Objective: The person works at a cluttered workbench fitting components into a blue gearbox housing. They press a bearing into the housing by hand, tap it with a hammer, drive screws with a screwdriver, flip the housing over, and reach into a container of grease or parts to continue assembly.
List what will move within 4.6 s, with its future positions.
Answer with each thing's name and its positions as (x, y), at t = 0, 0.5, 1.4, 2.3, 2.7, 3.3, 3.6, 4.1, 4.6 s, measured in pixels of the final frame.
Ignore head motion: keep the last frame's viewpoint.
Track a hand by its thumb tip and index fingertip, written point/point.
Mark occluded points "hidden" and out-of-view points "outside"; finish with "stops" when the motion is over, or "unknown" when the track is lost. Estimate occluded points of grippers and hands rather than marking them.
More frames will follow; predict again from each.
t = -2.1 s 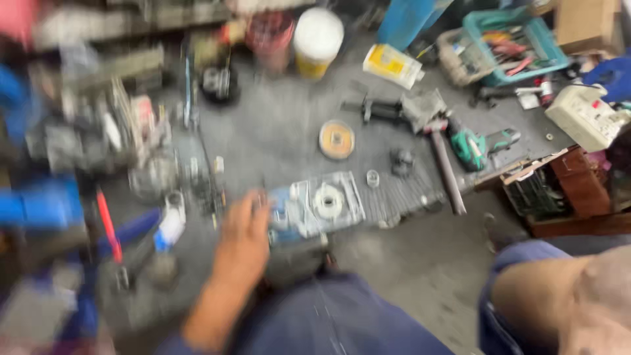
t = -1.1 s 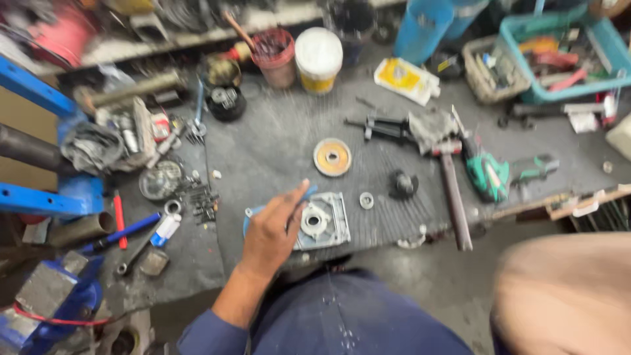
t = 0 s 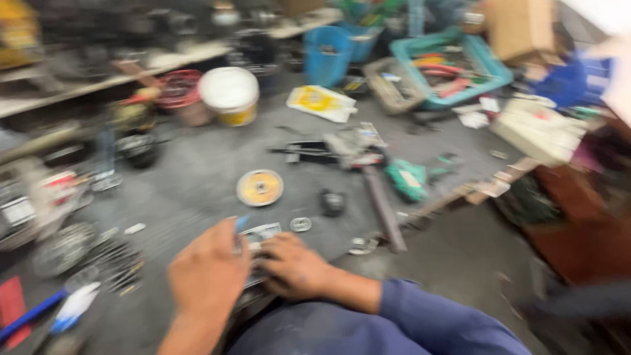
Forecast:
blue and silver gearbox housing: (256, 247) (236, 256) (235, 262) (237, 265) (237, 256) (234, 258) (238, 258) (278, 236) (274, 247)
blue T-handle hex key: (241, 226) (219, 227) (223, 230) (238, 234) (223, 229) (211, 247) (214, 241) (239, 255) hidden
left hand: (237, 239)/(229, 230) (241, 213)/(226, 237) (234, 220)/(222, 232) (243, 235)/(228, 231) (237, 227)/(232, 216) (221, 251)/(216, 234) (219, 247)/(216, 232) (258, 232)/(262, 217) (254, 274)/(255, 266)
right hand: (263, 285)/(255, 263) (250, 256)/(242, 227) (252, 267)/(243, 234) (246, 290)/(250, 236) (251, 269)/(243, 227) (248, 286)/(246, 222) (246, 285)/(244, 222) (237, 256)/(234, 220) (231, 256)/(226, 231)

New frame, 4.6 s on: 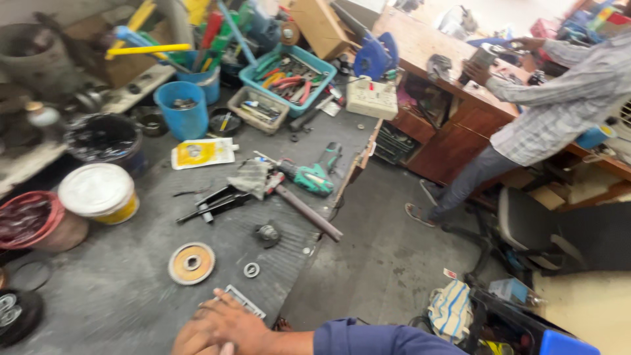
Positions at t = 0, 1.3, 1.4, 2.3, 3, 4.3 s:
blue and silver gearbox housing: (242, 304) outside outside outside outside (207, 348)
left hand: (237, 341)/(234, 332) outside/(180, 342) outside/(188, 346) outside/(190, 354) outside/(180, 345) outside/(170, 333)
right hand: (204, 343)/(183, 323) outside outside outside outside/(195, 352) (209, 351)/(206, 339)

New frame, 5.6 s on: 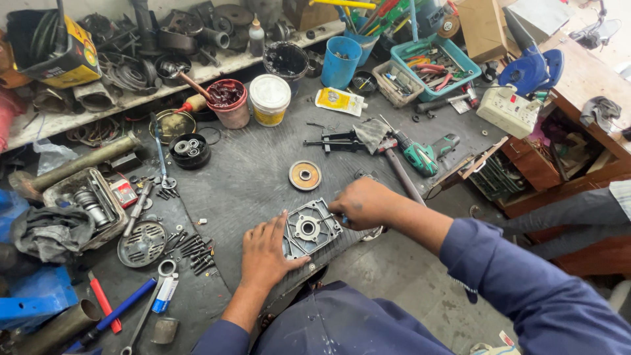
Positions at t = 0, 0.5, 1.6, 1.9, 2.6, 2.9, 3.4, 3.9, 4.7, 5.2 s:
blue and silver gearbox housing: (301, 233) (301, 234) (304, 236) (304, 239) (303, 245) (306, 239) (303, 237) (301, 232) (299, 232) (301, 226)
blue T-handle hex key: (343, 219) hidden hidden hidden hidden hidden hidden hidden (332, 230) (388, 153)
right hand: (341, 220)/(342, 214) (312, 215)/(327, 210) (306, 185)/(316, 207) (310, 208)/(310, 212) (323, 238)/(319, 230) (331, 242)/(331, 223) (323, 223)/(326, 221) (321, 224)/(325, 222) (329, 227)/(331, 220) (355, 159)/(366, 155)

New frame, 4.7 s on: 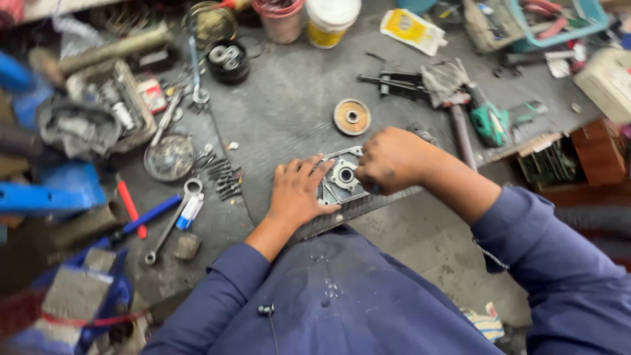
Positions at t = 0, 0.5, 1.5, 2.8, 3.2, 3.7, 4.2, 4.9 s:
blue and silver gearbox housing: (336, 181) (340, 175) (365, 165) (344, 179) (350, 182) (342, 181) (342, 181) (355, 182)
blue T-handle hex key: (374, 187) (474, 113) (400, 112) stops
dark steel crankshaft: (422, 136) (422, 136) (422, 136) (422, 136) (423, 136) (402, 160) (350, 173) (334, 178)
left hand: (336, 209)/(331, 160) (335, 207)/(333, 157) (331, 188)/(349, 140) (328, 208)/(328, 150) (335, 212)/(340, 148) (393, 201)/(369, 157) (368, 200)/(345, 161) (351, 199)/(338, 165)
right hand: (371, 183)/(376, 176) (428, 111)/(445, 108) (387, 190)/(394, 157) (374, 177)/(377, 171) (427, 148)/(441, 131) (418, 167)/(421, 152) (366, 168)/(364, 147) (369, 196)/(378, 146)

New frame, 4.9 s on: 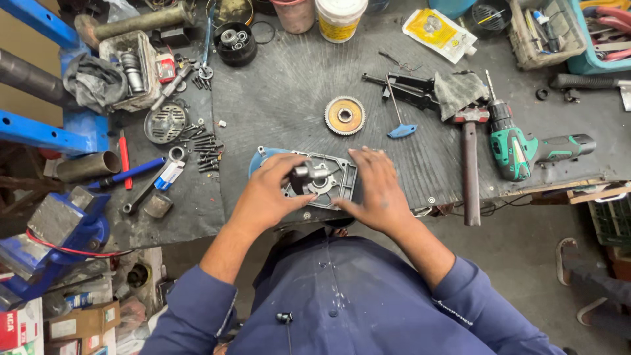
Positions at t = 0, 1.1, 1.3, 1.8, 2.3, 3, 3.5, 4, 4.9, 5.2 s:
blue and silver gearbox housing: (311, 180) (268, 165) (240, 175) (144, 233) (34, 291) (34, 279) (21, 268) (6, 256) outside outside
dark steel crankshaft: (309, 176) (250, 160) (224, 173) (132, 246) (19, 267) (15, 262) hidden hidden outside outside
red-headed hammer: (470, 165) (470, 165) (470, 165) (470, 165) (470, 165) (470, 165) (470, 165) (473, 155) (425, 170) (401, 180)
left hand: (311, 199)/(305, 160) (252, 193)/(243, 152) (235, 199)/(211, 163) (148, 255)/(97, 255) outside outside unknown
right hand: (335, 201)/(353, 149) (275, 211)/(290, 117) (246, 203)/(230, 135) (193, 240)/(181, 206) (28, 300)/(39, 279) (64, 284)/(78, 276) (285, 210)/(300, 195) (460, 170)/(484, 158) (386, 184)/(392, 191) (367, 190)/(375, 199)

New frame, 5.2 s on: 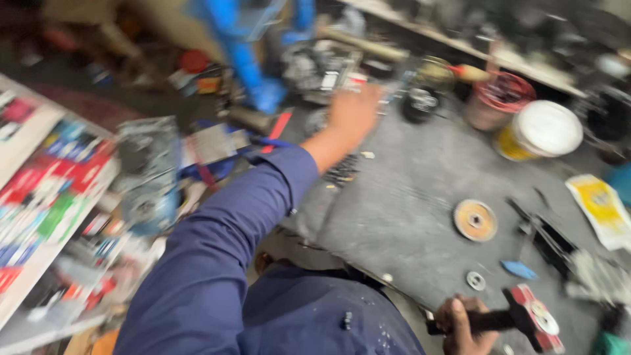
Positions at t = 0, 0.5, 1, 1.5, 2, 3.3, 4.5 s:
red-headed hammer: (498, 319) (416, 265) (222, 197) (72, 152) (21, 114) outside (26, 114)
steel punch rod: hidden (74, 107) (73, 130) (77, 126) (91, 136) (113, 132) (79, 133)
left hand: (379, 93)/(374, 90) (108, 128)/(110, 116) (91, 146)/(89, 131) (80, 139)/(110, 135) (96, 147)/(119, 142) (123, 144)/(130, 141) (82, 145)/(114, 142)
right hand: (456, 302)/(457, 315) (385, 263)/(385, 270) (202, 221)/(216, 219) (50, 192)/(90, 185) outside/(38, 152) outside (8, 173)/(42, 152)

